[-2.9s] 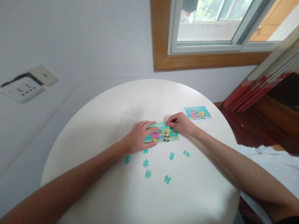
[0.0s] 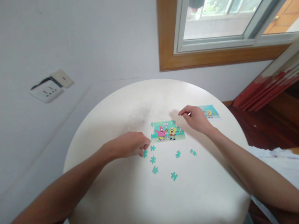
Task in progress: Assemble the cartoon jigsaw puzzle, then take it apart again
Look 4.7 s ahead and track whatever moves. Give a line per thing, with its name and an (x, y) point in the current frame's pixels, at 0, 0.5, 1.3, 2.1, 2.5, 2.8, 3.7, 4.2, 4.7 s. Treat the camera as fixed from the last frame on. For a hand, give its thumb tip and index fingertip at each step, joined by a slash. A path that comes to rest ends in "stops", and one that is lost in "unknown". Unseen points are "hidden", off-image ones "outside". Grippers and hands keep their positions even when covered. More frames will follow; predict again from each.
teal jigsaw piece: (155, 170) (155, 170) (156, 169) (162, 130) (179, 112) (179, 114) (180, 120) (173, 123) (176, 120)
left hand: (142, 153)/(141, 152) (156, 174)/(157, 167) (156, 169)/(158, 172) (163, 130)/(162, 130) (159, 126)/(161, 128) (158, 124)/(159, 126) (153, 121)/(156, 121) stops
right hand: (186, 114)/(179, 116) (185, 115)/(179, 116) (184, 117)/(177, 118) (164, 133)/(164, 131) (179, 112)/(178, 112) (180, 112)/(179, 113) (181, 120)/(179, 121) (173, 124)/(173, 126) (176, 120)/(176, 121)

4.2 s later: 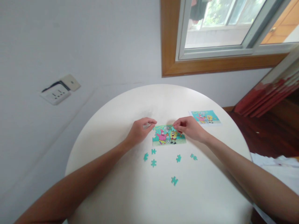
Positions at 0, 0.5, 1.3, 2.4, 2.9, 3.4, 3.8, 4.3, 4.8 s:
teal jigsaw piece: (174, 127) (177, 124) (183, 122) (182, 122) (174, 135) (166, 163) stops
left hand: (154, 125)/(157, 124) (155, 126)/(157, 126) (156, 129)/(159, 128) (157, 129)/(160, 129) (156, 129)/(159, 129) (156, 128)/(158, 127) (154, 125)/(156, 123) stops
right hand: (174, 128)/(174, 130) (176, 124)/(177, 125) (183, 122)/(184, 123) (183, 123)/(181, 122) (177, 138)/(176, 139) (170, 161)/(169, 166) (168, 167)/(169, 164) (172, 165)/(166, 166) (170, 162)/(167, 164)

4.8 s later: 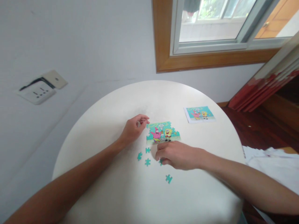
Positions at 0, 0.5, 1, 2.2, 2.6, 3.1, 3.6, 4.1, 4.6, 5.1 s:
teal jigsaw piece: (189, 154) (189, 154) (189, 154) (188, 153) (189, 154) (179, 127) (172, 122) stops
left hand: (146, 122)/(148, 119) (147, 123)/(150, 122) (148, 124)/(150, 124) (149, 124)/(152, 124) stops
right hand: (165, 161)/(161, 163) (163, 166)/(164, 165) (172, 142)/(170, 144) (194, 155)/(189, 155) (193, 156)/(189, 155) (180, 125)/(180, 126) (173, 121)/(172, 123) (176, 120)/(174, 123) (175, 123)/(173, 124) (177, 120)/(173, 121)

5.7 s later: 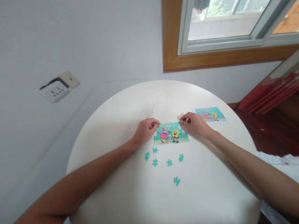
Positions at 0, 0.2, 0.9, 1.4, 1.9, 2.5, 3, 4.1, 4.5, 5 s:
teal jigsaw piece: (170, 163) (170, 163) (170, 163) (170, 163) (170, 163) (170, 163) (170, 163) (172, 134) (183, 119) (183, 122)
right hand: (182, 122)/(180, 122) (181, 125)/(179, 123) (182, 125)/(180, 123) (184, 121)/(181, 121) (184, 122)/(181, 123) (184, 121)/(181, 122) (172, 169)/(172, 164) (177, 134)/(172, 137) (184, 118)/(183, 119) (185, 121)/(184, 122)

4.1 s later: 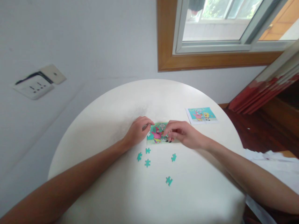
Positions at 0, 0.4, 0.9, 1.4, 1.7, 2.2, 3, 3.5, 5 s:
teal jigsaw piece: (164, 134) (176, 119) (176, 122) stops
teal jigsaw piece: (139, 157) (139, 157) (139, 157) (139, 157) (139, 157) (139, 157) (139, 157) (139, 157) (151, 154)
right hand: (169, 135)/(165, 137) (177, 118)/(176, 119) (178, 121)/(177, 122) (178, 121)/(176, 123) (180, 121)/(176, 122) (182, 122)/(174, 124) (184, 119)/(176, 122) (183, 121)/(175, 123) (184, 118)/(177, 119)

